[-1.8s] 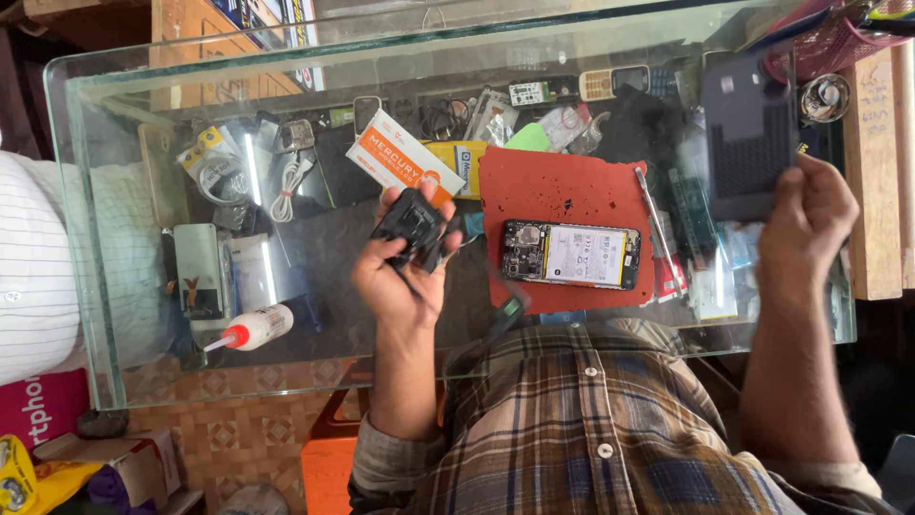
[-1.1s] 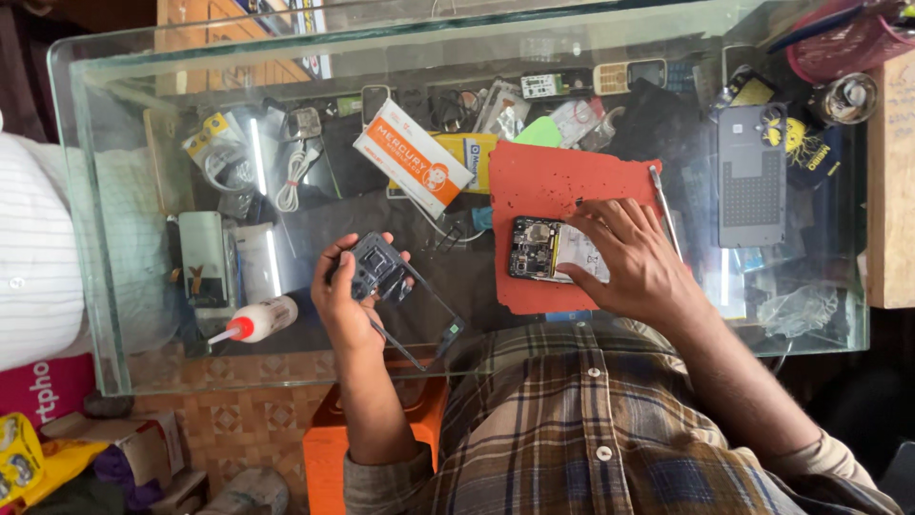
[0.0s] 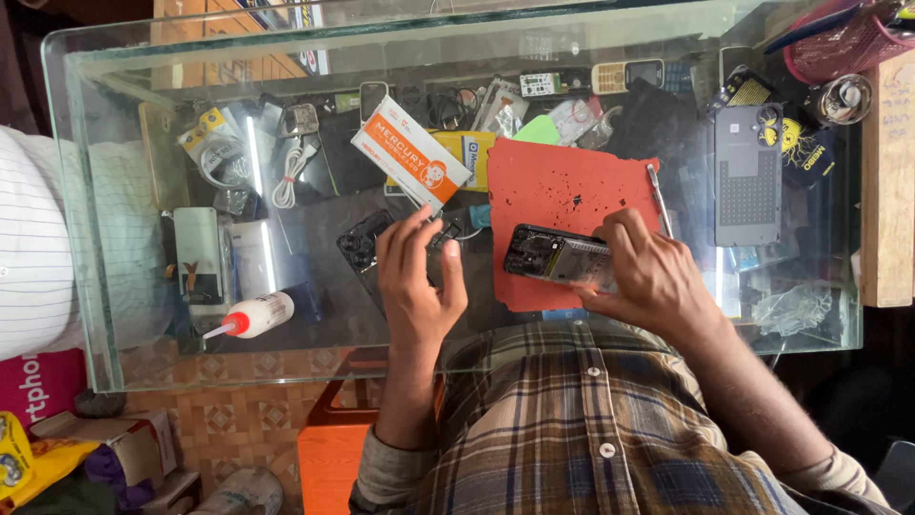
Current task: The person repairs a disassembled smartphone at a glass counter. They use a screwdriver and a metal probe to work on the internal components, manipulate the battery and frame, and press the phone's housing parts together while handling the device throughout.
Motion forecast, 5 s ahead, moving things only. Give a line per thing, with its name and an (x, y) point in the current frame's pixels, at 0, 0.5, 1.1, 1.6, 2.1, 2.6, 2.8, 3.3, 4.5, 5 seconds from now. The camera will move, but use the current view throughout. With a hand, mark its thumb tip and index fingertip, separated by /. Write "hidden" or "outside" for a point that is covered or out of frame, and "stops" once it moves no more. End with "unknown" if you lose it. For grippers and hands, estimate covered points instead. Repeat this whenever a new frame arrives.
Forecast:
opened smartphone with exposed battery: (575, 262) (576, 223) (596, 217) (602, 224) (597, 248) (603, 261) (620, 272) (640, 308) (545, 239) (590, 277)
left hand: (448, 242)/(436, 222) (469, 249)/(458, 230) (517, 266)/(512, 267) (471, 249)/(474, 241) (546, 248)/(518, 202) (605, 277)/(538, 183) (579, 264)/(554, 205) (593, 309)/(586, 261) (467, 205)/(576, 182) (588, 280)/(586, 242)
right hand: (583, 284)/(612, 234) (598, 217)/(587, 191) (597, 243)/(627, 181) (592, 266)/(632, 198) (649, 246)/(556, 257) (661, 258)/(572, 279) (691, 265)/(578, 297) (721, 299)/(595, 323) (611, 292)/(591, 257) (627, 284)/(636, 231)

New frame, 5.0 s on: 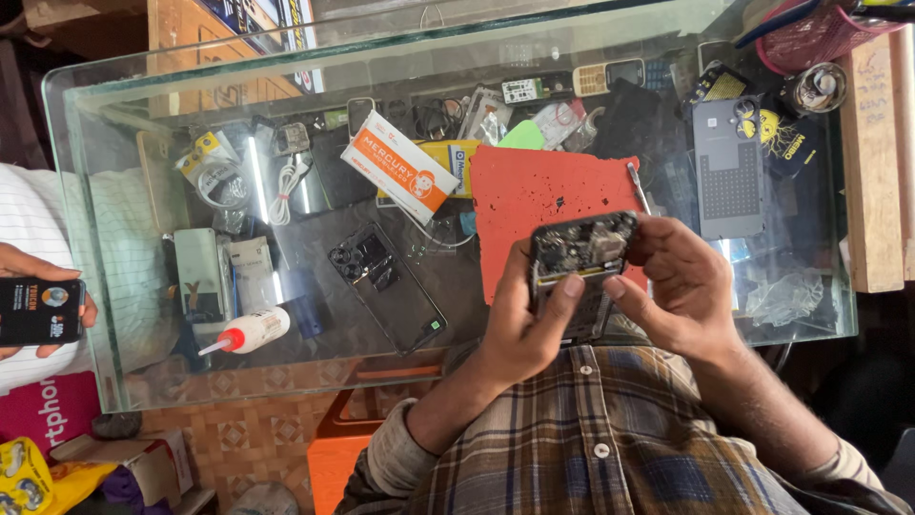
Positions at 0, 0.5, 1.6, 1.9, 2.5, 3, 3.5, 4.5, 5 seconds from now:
opened smartphone with exposed battery: (578, 276) (590, 278) (605, 293) (607, 292) (581, 303) (574, 310) (605, 323) (616, 344) (614, 341)
left hand: (574, 280)/(571, 242) (587, 291)/(575, 243) (596, 318)/(583, 275) (599, 319)/(584, 275) (595, 313)/(575, 265) (577, 322)/(559, 268) (594, 342)/(578, 298) (609, 365)/(582, 333) (606, 359)/(575, 327)
right hand: (614, 281)/(621, 229) (614, 274)/(623, 244) (630, 304)/(635, 266) (630, 304)/(633, 270) (630, 316)/(620, 271) (610, 313)/(616, 270) (621, 330)/(620, 288) (628, 347)/(629, 317) (622, 343)/(621, 317)

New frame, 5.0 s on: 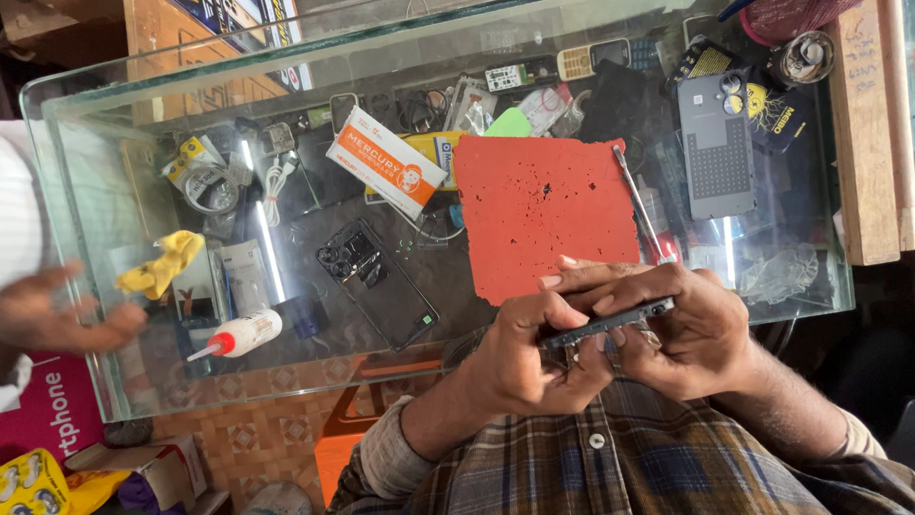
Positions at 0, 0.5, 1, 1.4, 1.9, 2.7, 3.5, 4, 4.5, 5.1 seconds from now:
opened smartphone with exposed battery: (605, 326) (597, 312) (609, 329) (601, 315) (570, 315) (589, 309) (602, 323) (600, 322) (574, 308) (575, 261)
left hand: (599, 345)/(564, 314) (590, 327)/(561, 286) (590, 351)/(568, 320) (597, 336)/(565, 297) (569, 294)/(541, 225) (600, 330)/(557, 285) (599, 347)/(564, 301) (604, 346)/(577, 281) (591, 322)/(551, 268) (594, 279)/(549, 230)
right hand: (613, 328)/(611, 301) (617, 325)/(604, 279) (622, 332)/(618, 300) (616, 322)/(609, 292) (645, 326)/(595, 238) (612, 320)/(611, 268) (626, 338)/(615, 285) (622, 326)/(631, 280) (630, 320)/(617, 266) (610, 266)/(616, 241)

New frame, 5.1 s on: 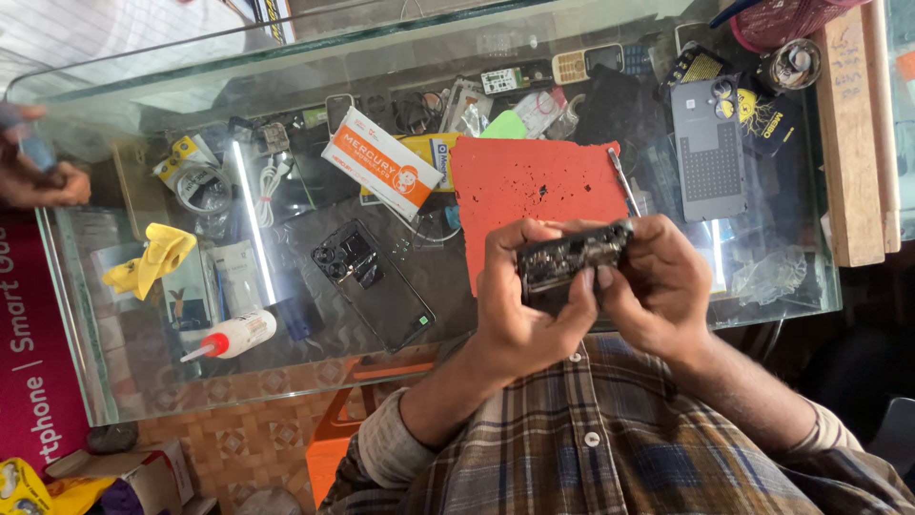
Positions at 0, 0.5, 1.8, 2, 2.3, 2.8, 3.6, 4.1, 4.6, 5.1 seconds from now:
opened smartphone with exposed battery: (570, 262) (559, 222) (602, 290) (601, 287) (587, 266) (588, 270) (571, 255) (526, 223) (528, 240) (543, 242)
left hand: (590, 279)/(546, 231) (573, 213)/(542, 158) (605, 298)/(575, 268) (602, 298)/(575, 265) (593, 280)/(568, 235) (601, 288)/(567, 247) (574, 257)/(543, 203) (433, 201)/(507, 151) (502, 226)/(493, 202) (545, 207)/(536, 206)
right hand: (605, 267)/(611, 242) (591, 205)/(594, 178) (625, 280)/(636, 258) (622, 279)/(633, 257) (613, 265)/(639, 232) (627, 273)/(636, 238) (621, 257)/(628, 191) (579, 285)/(545, 231) (551, 293)/(547, 242) (576, 244)/(572, 245)

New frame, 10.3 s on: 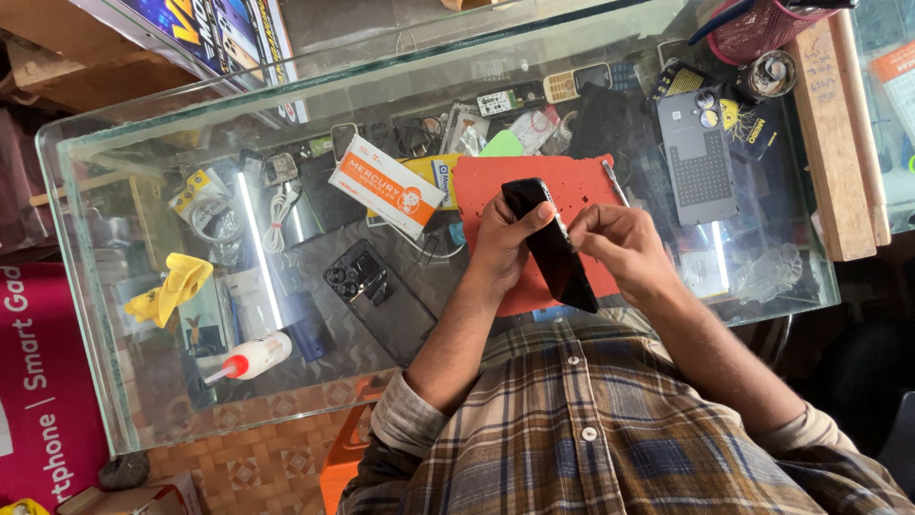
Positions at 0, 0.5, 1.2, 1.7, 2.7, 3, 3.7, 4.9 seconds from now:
opened smartphone with exposed battery: (550, 246) (562, 225) (562, 234) (580, 228) (578, 264) (572, 266) (584, 263) (581, 300)
left hand: (547, 208)/(541, 210) (475, 180)/(536, 176) (513, 194)/(521, 221) (597, 266)/(539, 174) (586, 285)/(593, 244) (584, 283)/(589, 245) (595, 285)/(602, 252) (585, 318)/(595, 289)
right hand: (579, 238)/(574, 241) (600, 239)/(581, 233) (588, 254)/(578, 234) (597, 260)/(602, 230) (604, 258)/(619, 241) (597, 260)/(617, 249) (618, 260)/(618, 252) (623, 300)/(619, 307)

